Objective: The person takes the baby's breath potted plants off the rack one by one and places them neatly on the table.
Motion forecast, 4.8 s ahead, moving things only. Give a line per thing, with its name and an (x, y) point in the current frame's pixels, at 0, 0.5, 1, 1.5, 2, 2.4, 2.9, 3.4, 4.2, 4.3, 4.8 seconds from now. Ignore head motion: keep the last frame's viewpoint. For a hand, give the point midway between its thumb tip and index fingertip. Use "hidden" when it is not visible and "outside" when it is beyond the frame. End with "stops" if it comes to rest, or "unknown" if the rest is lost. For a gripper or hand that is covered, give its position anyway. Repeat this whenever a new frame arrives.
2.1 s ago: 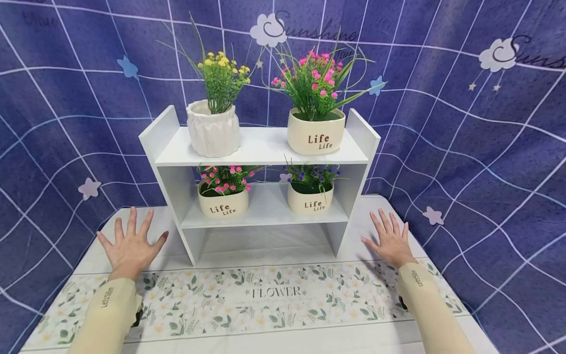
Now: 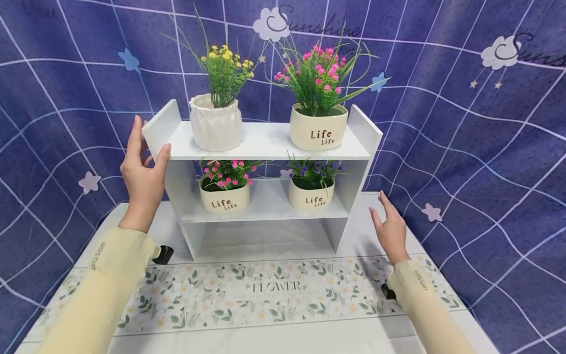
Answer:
right hand: (370, 200) (377, 170) (338, 152) (300, 130) (276, 115) (264, 107) (251, 106) (237, 104) (222, 101) (221, 102) (215, 103)

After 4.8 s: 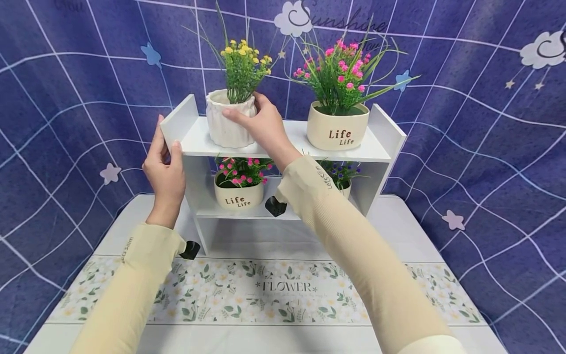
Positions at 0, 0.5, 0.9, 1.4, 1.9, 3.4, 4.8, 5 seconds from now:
white ribbed pot with yellow flowers: (233, 109) (233, 109) (234, 113) (237, 117) (241, 124) (275, 167) (285, 215) (286, 218)
right hand: (233, 99) (234, 100) (236, 102) (238, 107) (243, 114) (271, 164) (279, 217) (281, 220)

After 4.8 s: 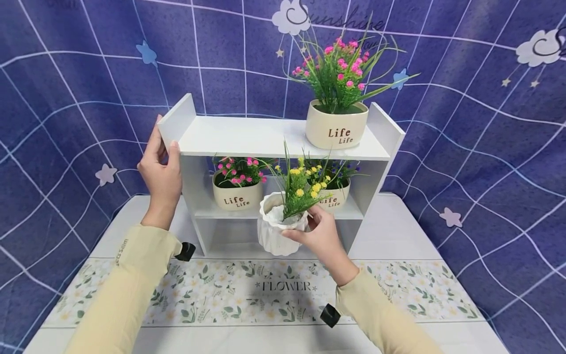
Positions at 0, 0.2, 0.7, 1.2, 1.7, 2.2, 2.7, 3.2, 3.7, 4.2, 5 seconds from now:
white ribbed pot with yellow flowers: (285, 214) (286, 218) (285, 229) (286, 239) (283, 248) (274, 260) (270, 266) (269, 270) (270, 270) (272, 272) (274, 278)
right hand: (279, 217) (281, 220) (281, 230) (281, 241) (278, 253) (270, 264) (266, 269) (265, 269) (265, 269) (267, 280) (269, 279)

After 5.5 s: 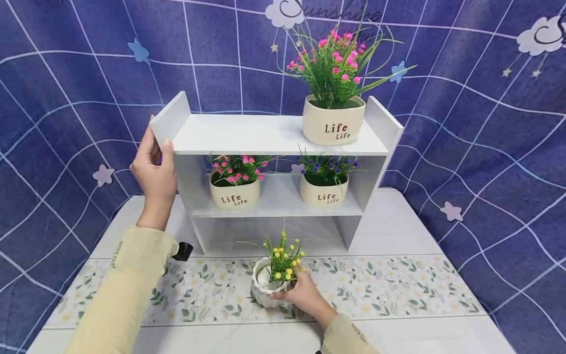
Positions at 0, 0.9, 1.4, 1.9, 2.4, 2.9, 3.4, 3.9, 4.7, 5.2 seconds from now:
right hand: (269, 277) (268, 278) (271, 277) (280, 267) (284, 260) (284, 257) (286, 251) (288, 244) (295, 230) (304, 220)

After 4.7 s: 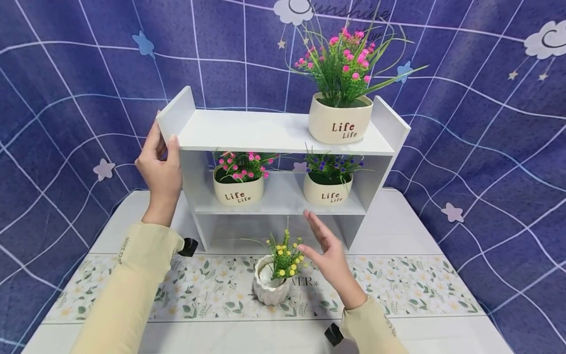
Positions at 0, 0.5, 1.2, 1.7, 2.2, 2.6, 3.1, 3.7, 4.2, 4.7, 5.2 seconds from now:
right hand: (299, 229) (308, 219) (335, 201) (366, 181) (395, 154) (396, 145) (394, 135) (392, 129) stops

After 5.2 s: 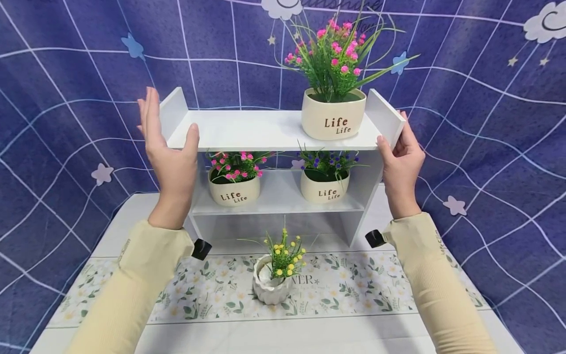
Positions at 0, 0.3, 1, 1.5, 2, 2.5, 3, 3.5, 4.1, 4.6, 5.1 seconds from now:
left hand: (168, 108) (184, 99) (238, 95) (252, 93) (267, 93) (281, 94) (295, 99) unknown

